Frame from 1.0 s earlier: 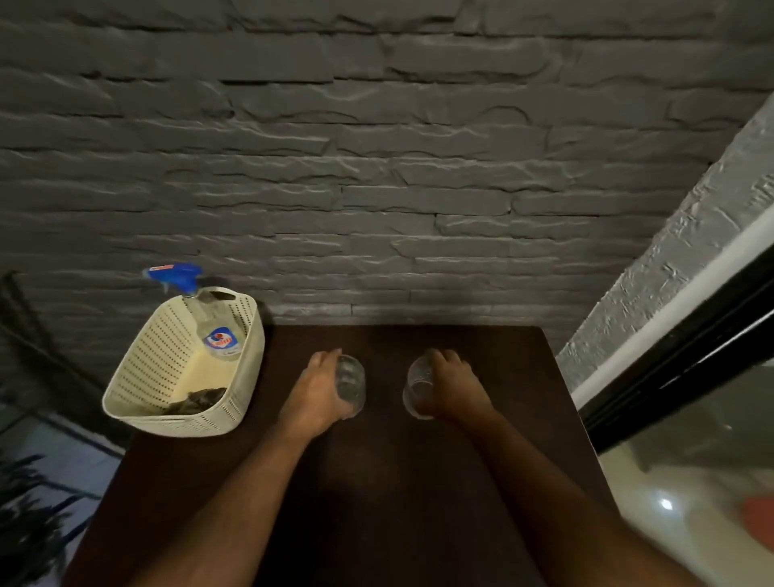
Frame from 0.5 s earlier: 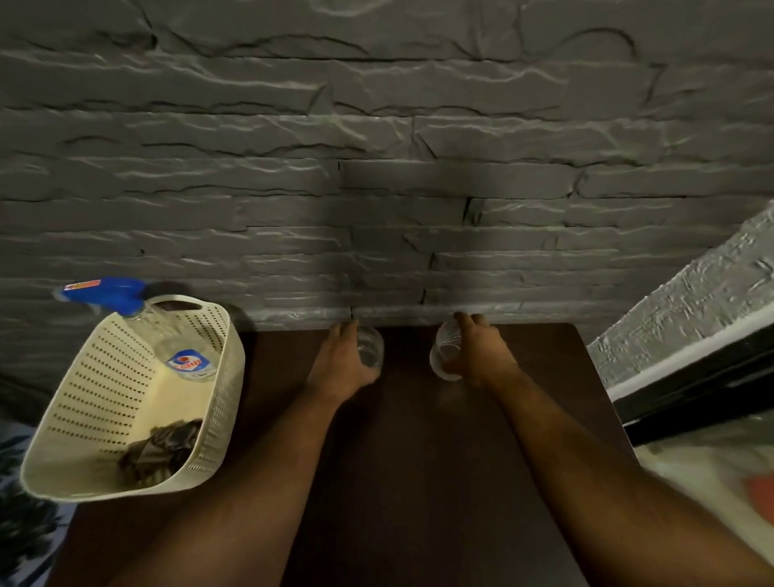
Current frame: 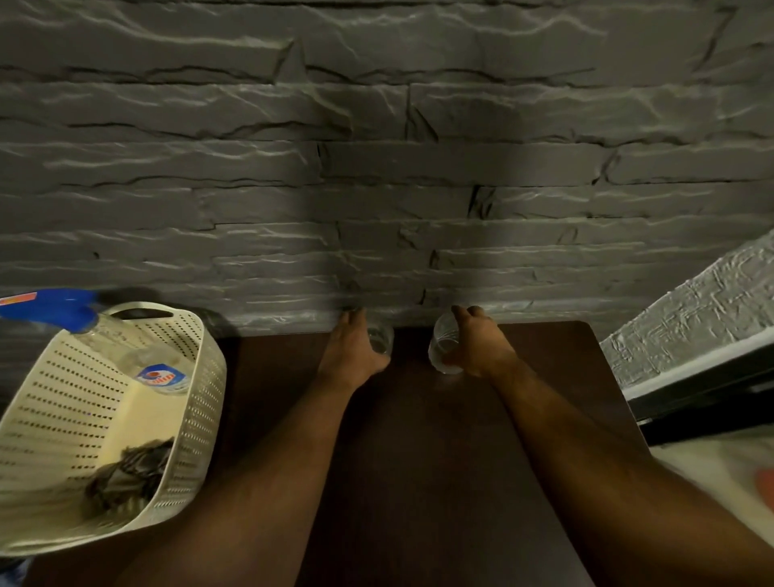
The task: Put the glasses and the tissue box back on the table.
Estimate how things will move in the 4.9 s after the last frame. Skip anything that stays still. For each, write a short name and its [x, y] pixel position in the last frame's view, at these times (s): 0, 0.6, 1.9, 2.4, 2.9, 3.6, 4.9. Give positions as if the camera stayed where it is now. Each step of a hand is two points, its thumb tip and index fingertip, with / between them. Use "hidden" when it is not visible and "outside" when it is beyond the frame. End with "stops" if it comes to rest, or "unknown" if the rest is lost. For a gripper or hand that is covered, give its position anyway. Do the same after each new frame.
clear drinking glass: [377, 339] [378, 341] hidden hidden hidden [360, 346] [360, 346]
wooden tissue box with white tissues: hidden hidden outside outside outside outside [567, 337]
left hand: [389, 359]/[360, 303] [394, 365]/[354, 302] outside outside outside outside [543, 341]/[536, 305]
right hand: [444, 356]/[456, 304] [440, 358]/[448, 297] outside outside outside outside [585, 340]/[572, 318]

